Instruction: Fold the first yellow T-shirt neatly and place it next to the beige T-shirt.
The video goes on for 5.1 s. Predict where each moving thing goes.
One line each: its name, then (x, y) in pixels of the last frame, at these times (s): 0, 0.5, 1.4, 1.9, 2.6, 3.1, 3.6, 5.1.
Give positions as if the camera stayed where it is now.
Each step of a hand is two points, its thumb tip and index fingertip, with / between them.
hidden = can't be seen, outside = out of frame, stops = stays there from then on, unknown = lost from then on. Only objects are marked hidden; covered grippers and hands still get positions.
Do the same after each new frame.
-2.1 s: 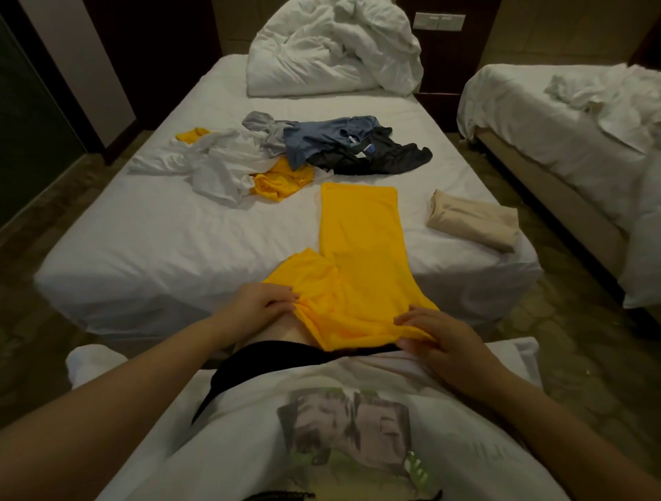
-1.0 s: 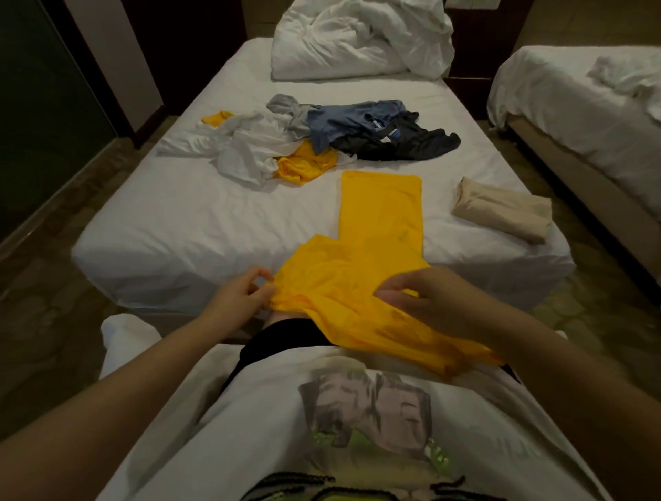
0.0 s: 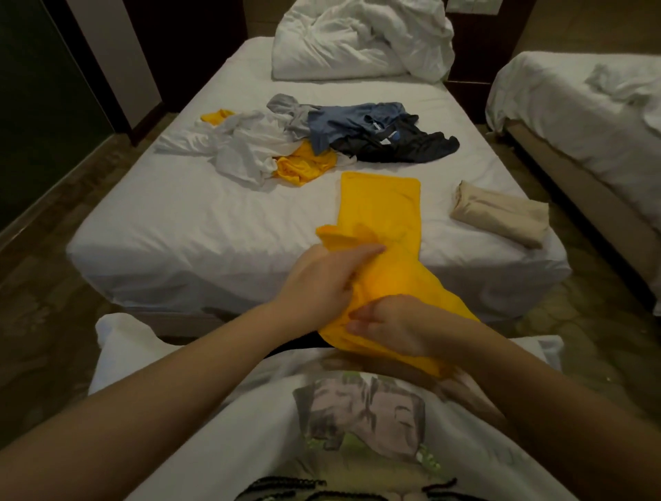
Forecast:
yellow T-shirt: (387, 271) (382, 272) (392, 230) (388, 225) (375, 248) (377, 230) stops
left hand: (354, 280)/(378, 240) (357, 355)/(370, 317) (363, 221)/(375, 227) (370, 163)/(367, 173) (355, 196)/(351, 192) (370, 226)/(338, 227) (345, 242)/(350, 237) (349, 174)/(345, 187)
right hand: (346, 323)/(351, 324) (439, 388)/(403, 323) (452, 213)/(441, 214) (414, 157)/(411, 160) (414, 184)/(420, 185) (395, 257)/(418, 250) (421, 261)/(415, 256) (413, 184)/(414, 195)

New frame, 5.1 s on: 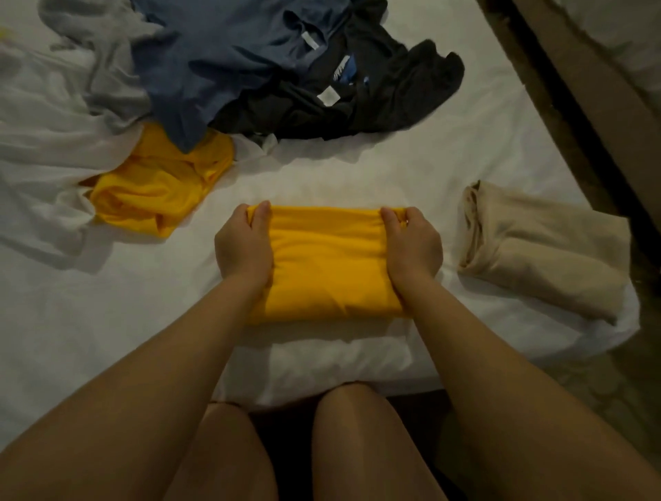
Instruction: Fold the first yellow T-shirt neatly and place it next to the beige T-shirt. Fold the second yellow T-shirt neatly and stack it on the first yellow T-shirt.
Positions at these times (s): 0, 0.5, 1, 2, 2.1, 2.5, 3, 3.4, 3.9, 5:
yellow T-shirt: (328, 263) (331, 260) (550, 230) (538, 233) stops
yellow T-shirt: (160, 183) (160, 183) (160, 183) (160, 183) (160, 183) (167, 172) (153, 158) outside hidden (296, 399)
left hand: (259, 200)/(258, 225) (299, 262)/(258, 214) (531, 233)/(504, 171) (266, 185)/(269, 184) (206, 178)/(214, 181) (150, 210)/(143, 202) (149, 196)/(113, 152) outside unknown
right hand: (389, 204)/(393, 221) (369, 252)/(381, 217) (602, 236)/(625, 196) (409, 169)/(425, 138) (347, 164)/(360, 133) (187, 210)/(187, 181) (160, 76)/(157, 106) unknown

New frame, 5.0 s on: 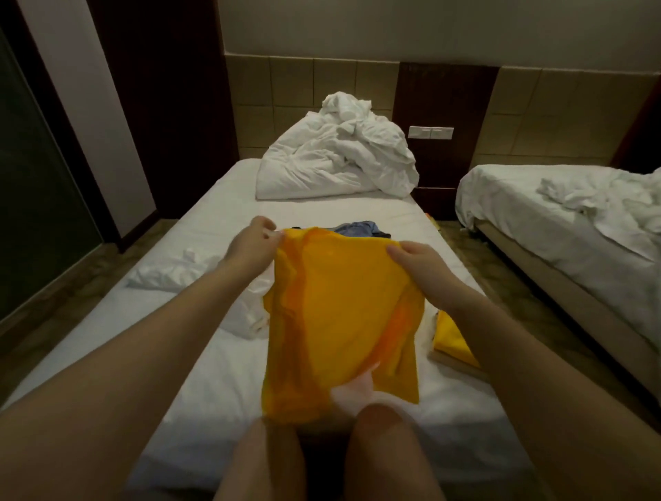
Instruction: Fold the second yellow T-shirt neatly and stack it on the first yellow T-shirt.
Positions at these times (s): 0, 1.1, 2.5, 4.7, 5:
yellow T-shirt: (341, 320) (346, 323) (328, 327) (353, 271) (347, 320)
left hand: (284, 227)/(273, 224) (334, 242)/(319, 254) (345, 228)/(344, 234) unknown
right hand: (385, 243)/(381, 261) (381, 278)/(375, 294) (346, 336)/(341, 322) (536, 2)/(513, 24) (442, 149)/(440, 163)

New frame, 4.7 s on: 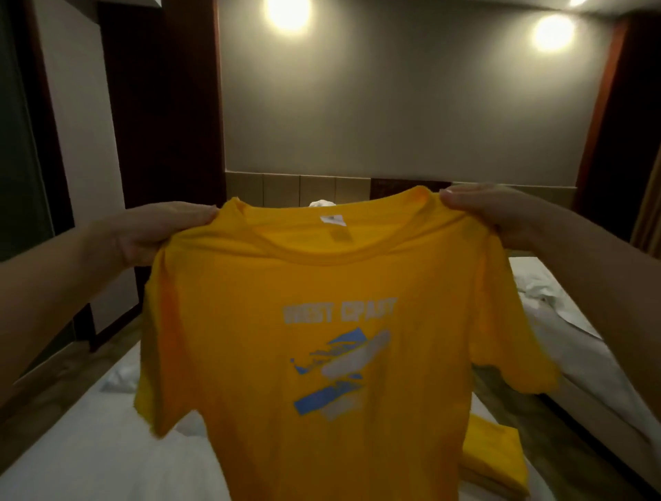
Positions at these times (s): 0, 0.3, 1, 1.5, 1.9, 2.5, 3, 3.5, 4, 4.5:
yellow T-shirt: (336, 367) (331, 415) outside outside (320, 490) (353, 362) (387, 317) (408, 319) (384, 302) (374, 331)
right hand: (437, 193)/(427, 201) (397, 268)/(398, 277) (313, 389)/(312, 395) (319, 409)/(309, 392) (327, 383)/(321, 364) (346, 215)/(350, 226) (405, 140)/(404, 143) (439, 161)/(448, 157) (424, 148)/(429, 159) (413, 201)/(411, 195)

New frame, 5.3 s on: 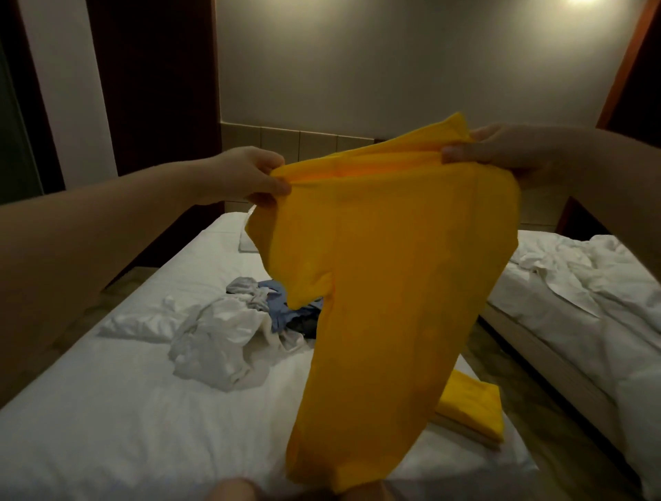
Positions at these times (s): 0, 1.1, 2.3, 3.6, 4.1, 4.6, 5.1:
yellow T-shirt: (387, 300) (390, 285) (365, 465) outside outside outside outside
left hand: (294, 187)/(291, 183) (300, 203)/(295, 188) (239, 404)/(245, 411) outside outside outside outside
right hand: (472, 160)/(428, 157) (424, 157)/(421, 146) (408, 437)/(412, 426) outside outside outside outside

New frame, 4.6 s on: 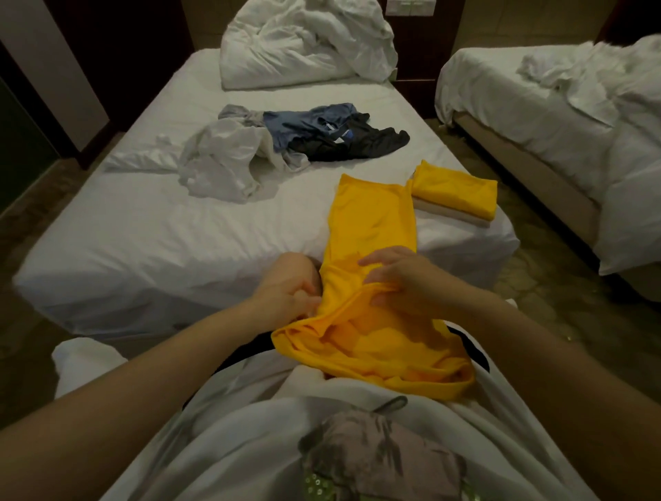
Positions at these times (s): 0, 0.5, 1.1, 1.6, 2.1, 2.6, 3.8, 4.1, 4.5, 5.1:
yellow T-shirt: (364, 294) (368, 290) (369, 266) (371, 272) (385, 199) (368, 241) (368, 240) (369, 234) (371, 228) (372, 229)
left hand: (293, 305)/(290, 306) (320, 320)/(321, 309) (308, 301)/(325, 279) unknown
right hand: (372, 297)/(354, 277) (403, 372)/(368, 335) (429, 324)/(428, 327) (418, 315)/(432, 322) (429, 187)/(417, 177) (392, 207)/(396, 201) (397, 260)/(396, 264) (394, 255)/(396, 260) (408, 264)/(422, 248) (413, 268)/(409, 263)

